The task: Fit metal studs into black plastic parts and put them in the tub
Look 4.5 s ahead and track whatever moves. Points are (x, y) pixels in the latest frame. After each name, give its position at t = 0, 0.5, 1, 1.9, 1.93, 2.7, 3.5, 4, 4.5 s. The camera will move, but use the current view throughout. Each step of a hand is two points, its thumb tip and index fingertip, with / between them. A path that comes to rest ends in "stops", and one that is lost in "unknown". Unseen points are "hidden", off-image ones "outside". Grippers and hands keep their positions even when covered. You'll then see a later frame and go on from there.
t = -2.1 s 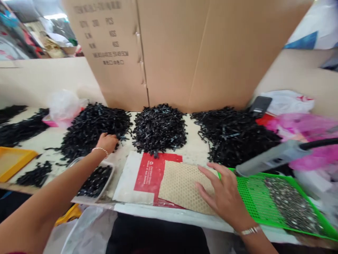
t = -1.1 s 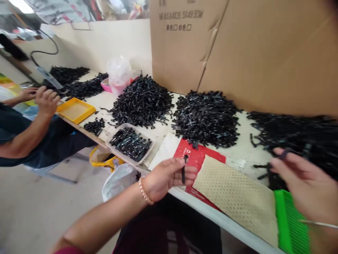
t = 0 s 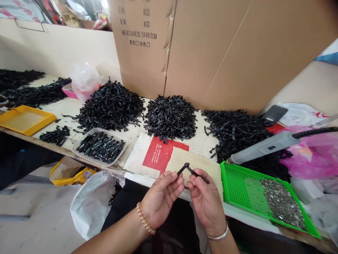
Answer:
long black plastic link: (182, 170) (180, 167) (184, 173) (184, 173) (184, 172) (152, 166) (176, 177) (177, 179) (177, 186)
black plastic link: (194, 173) (194, 172) (181, 172) (181, 172) (181, 171) (152, 157) (175, 162) (177, 172) (181, 179)
short black plastic link: hidden hidden hidden hidden hidden (172, 138) (178, 172) (181, 178) (185, 185)
left hand: (175, 175)/(174, 174) (175, 170)/(175, 167) (182, 174)/(183, 174) (187, 177)/(187, 182) (187, 177)/(187, 182) (155, 157)/(157, 160) (177, 174)/(180, 176) (180, 182)/(181, 181) (183, 186)/(181, 188)
right hand: (197, 177)/(196, 171) (195, 180)/(192, 174) (187, 177)/(187, 181) (188, 177)/(188, 181) (188, 177)/(188, 181) (175, 139)/(177, 138) (178, 166)/(181, 168) (183, 176)/(185, 172) (186, 177)/(182, 174)

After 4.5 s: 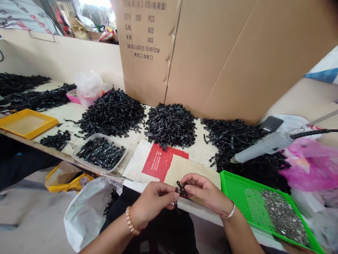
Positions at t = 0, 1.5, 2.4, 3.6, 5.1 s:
long black plastic link: (177, 195) (181, 189) (180, 185) (203, 180) (214, 180)
black plastic link: (181, 188) (185, 174) (184, 173) hidden hidden
short black plastic link: (185, 194) (185, 184) (183, 181) hidden hidden
grey electric screwdriver: (263, 147) (263, 147) (263, 147) (263, 147) (306, 168)
left hand: (182, 195)/(181, 197) (187, 184)/(183, 191) (183, 179)/(176, 175) (210, 182)/(205, 179) (222, 183)/(216, 177)
right hand: (186, 186)/(182, 182) (186, 178)/(187, 172) (186, 177)/(186, 174) (219, 188)/(218, 179) (267, 167)/(267, 164)

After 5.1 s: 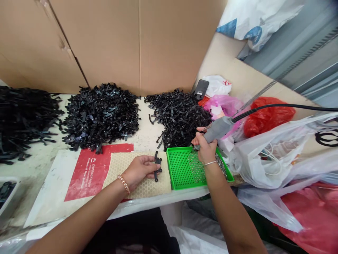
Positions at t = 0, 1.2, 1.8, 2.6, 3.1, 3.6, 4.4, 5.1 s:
grey electric screwdriver: (214, 132) (214, 131) (219, 132) (169, 140) (170, 140) (172, 140) (162, 136) (222, 135)
right hand: (197, 133)/(198, 130) (197, 133)/(198, 130) (201, 131)/(203, 126) (165, 136)/(168, 132) (165, 136)/(168, 133) (166, 137)/(169, 133) (158, 138)/(161, 137) (198, 130)/(201, 125)

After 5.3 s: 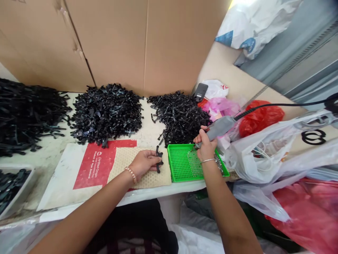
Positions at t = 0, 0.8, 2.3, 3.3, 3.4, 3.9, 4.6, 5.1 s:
grey electric screwdriver: (218, 130) (212, 130) (190, 138) (191, 139) (191, 138) (191, 138) (182, 136) (215, 133)
right hand: (201, 129)/(202, 127) (196, 131)/(197, 129) (169, 140)/(170, 137) (169, 141)/(170, 137) (169, 141)/(170, 137) (168, 141)/(170, 137) (162, 144)/(163, 143) (187, 136)/(188, 131)

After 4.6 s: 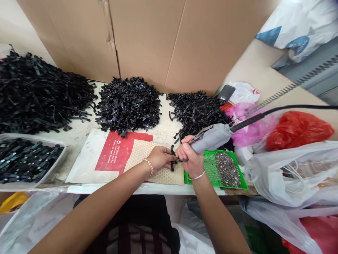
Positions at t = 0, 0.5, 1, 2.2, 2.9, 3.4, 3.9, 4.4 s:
grey electric screwdriver: (208, 139) (248, 142) (239, 139) (225, 137) (214, 136) (212, 136) stops
right hand: (185, 144)/(185, 142) (214, 140)/(214, 134) (220, 137)/(220, 135) (202, 134)/(202, 131) (192, 134)/(192, 132) (189, 136)/(189, 133) stops

